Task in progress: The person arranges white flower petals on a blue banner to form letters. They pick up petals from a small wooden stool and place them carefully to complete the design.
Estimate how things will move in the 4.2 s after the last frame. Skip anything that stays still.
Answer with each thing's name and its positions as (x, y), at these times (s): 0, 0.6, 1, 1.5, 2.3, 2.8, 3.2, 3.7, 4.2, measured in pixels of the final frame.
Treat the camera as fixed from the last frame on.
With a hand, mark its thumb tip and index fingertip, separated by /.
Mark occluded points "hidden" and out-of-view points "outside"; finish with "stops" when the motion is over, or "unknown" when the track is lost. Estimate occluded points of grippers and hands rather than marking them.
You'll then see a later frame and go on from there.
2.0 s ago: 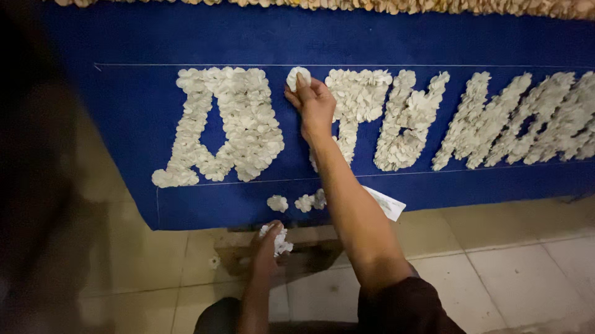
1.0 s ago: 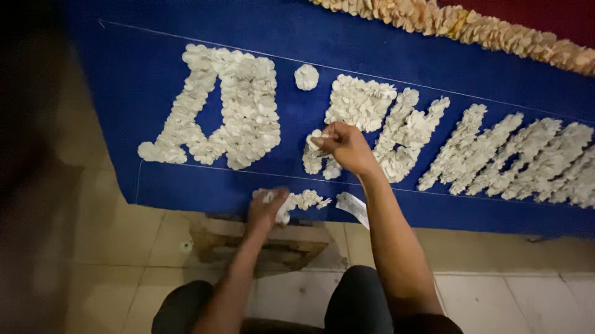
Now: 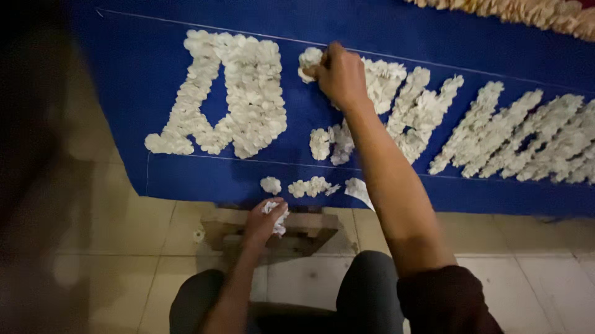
bunch of white flower petals: (277, 216) (291, 181) (290, 153) (286, 149) (299, 116) (304, 111) (293, 130) (293, 134) (292, 153)
round white flower: hidden (311, 142) (314, 115) (309, 129) (325, 112) (328, 87) (307, 85) (309, 68) (309, 78)
left hand: (283, 205)/(283, 203) (306, 170)/(303, 170) (292, 147)/(288, 142) (291, 137)/(294, 141) (301, 93)/(299, 100) (305, 90)/(306, 91) (293, 126)/(293, 127) (295, 128)/(296, 127) (296, 142)/(298, 141)
right hand: (307, 68)/(328, 65) (310, 141)/(315, 141) (329, 108)/(317, 116) (309, 127)/(310, 130) (328, 115)/(323, 113) (331, 87)/(328, 87) (309, 81)/(308, 85) (310, 67)/(330, 73) (310, 99)/(306, 101)

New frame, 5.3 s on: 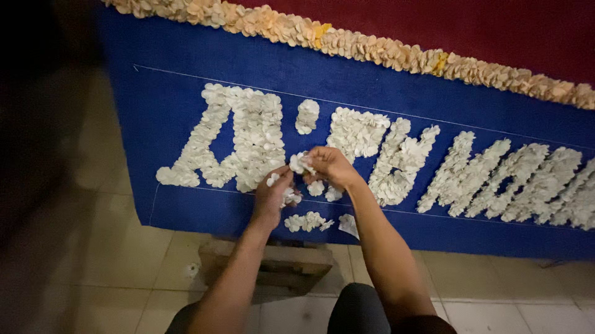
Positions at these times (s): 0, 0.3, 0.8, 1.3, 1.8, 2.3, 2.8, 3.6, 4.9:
bunch of white flower petals: (285, 189) (283, 184) (269, 178) (278, 186) (285, 189) (283, 200) (277, 209) (303, 176) (284, 253)
round white flower: (300, 163) (296, 170) (302, 174) (305, 129) (306, 130) hidden hidden hidden hidden
round white flower: hidden hidden hidden hidden (292, 172) (304, 145) (306, 139) (306, 139) hidden
round white flower: hidden hidden hidden hidden hidden hidden hidden (330, 168) (314, 143)
left hand: (289, 174)/(293, 169) (289, 170)/(292, 168) (270, 165)/(274, 164) (278, 178)/(283, 180) (286, 180)/(291, 177) (286, 185)/(290, 187) (281, 194)/(283, 195) (306, 171)/(303, 176) (288, 243)/(288, 249)
right hand: (305, 161)/(303, 163) (300, 170)/(297, 166) (303, 174)/(299, 172) (305, 127)/(304, 127) (297, 168)/(296, 169) (305, 142)/(304, 145) (308, 137)/(324, 145) (331, 164)/(330, 166) (306, 136)/(307, 136)

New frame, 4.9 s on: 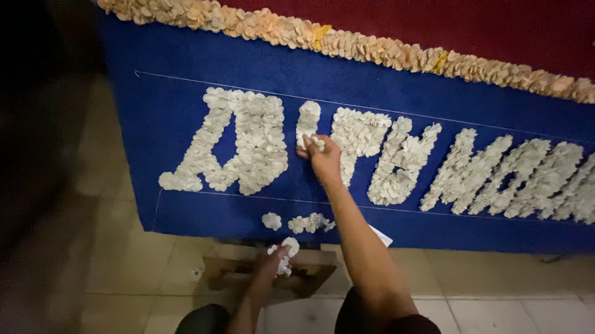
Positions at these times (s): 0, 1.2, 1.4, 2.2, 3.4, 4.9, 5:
bunch of white flower petals: (285, 254) (288, 257) (290, 258) (290, 257) (267, 234) (274, 228) (275, 227)
round white flower: (314, 143) (315, 140) (312, 160) (304, 150) (307, 137) hidden hidden
round white flower: hidden hidden hidden (301, 221) (297, 218) (298, 165) (299, 159)
left hand: (289, 245)/(289, 250) (292, 248)/(291, 254) (291, 252)/(292, 257) (292, 251)/(292, 253) (268, 228)/(266, 231) (275, 227)/(279, 219) (275, 227)/(280, 219)
right hand: (306, 137)/(307, 136) (309, 140)/(318, 144) (309, 163)/(305, 156) (306, 150)/(305, 153) (303, 216)/(305, 213) (300, 163)/(299, 165) (299, 157)/(299, 160)

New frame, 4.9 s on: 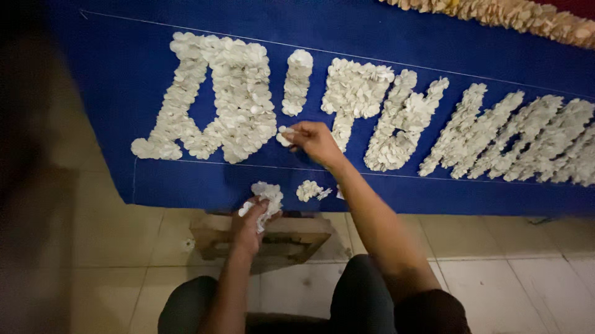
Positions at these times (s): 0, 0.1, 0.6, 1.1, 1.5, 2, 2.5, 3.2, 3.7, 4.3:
bunch of white flower petals: (263, 204) (264, 204) (267, 205) (269, 216) (270, 177) (269, 173) (268, 195) (254, 192) (235, 190) (273, 191)
round white flower: (285, 136) (286, 130) (293, 117) (290, 118) (290, 118) (290, 118) hidden hidden hidden hidden
round white flower: hidden hidden hidden (280, 192) (285, 164) (294, 158) (287, 131) (296, 124) stops
round white flower: (261, 192) (261, 192) (261, 192) (261, 192) hidden hidden hidden hidden (271, 190) (286, 178)
left hand: (264, 203)/(268, 195) (264, 203)/(269, 195) (266, 204)/(272, 196) (268, 206)/(277, 203) (277, 165)/(279, 162) (269, 162)/(273, 160) (268, 187)/(270, 186) (249, 182)/(252, 178) (231, 181)/(235, 178) (277, 188)/(277, 181)
right hand: (287, 134)/(287, 136) (286, 127)/(287, 131) (291, 113)/(298, 116) (282, 188)/(284, 189) (292, 160)/(291, 163) (296, 157)/(292, 154) (293, 128)/(290, 127) (299, 119)/(315, 121) (266, 192)/(274, 186) (283, 179)/(282, 176)

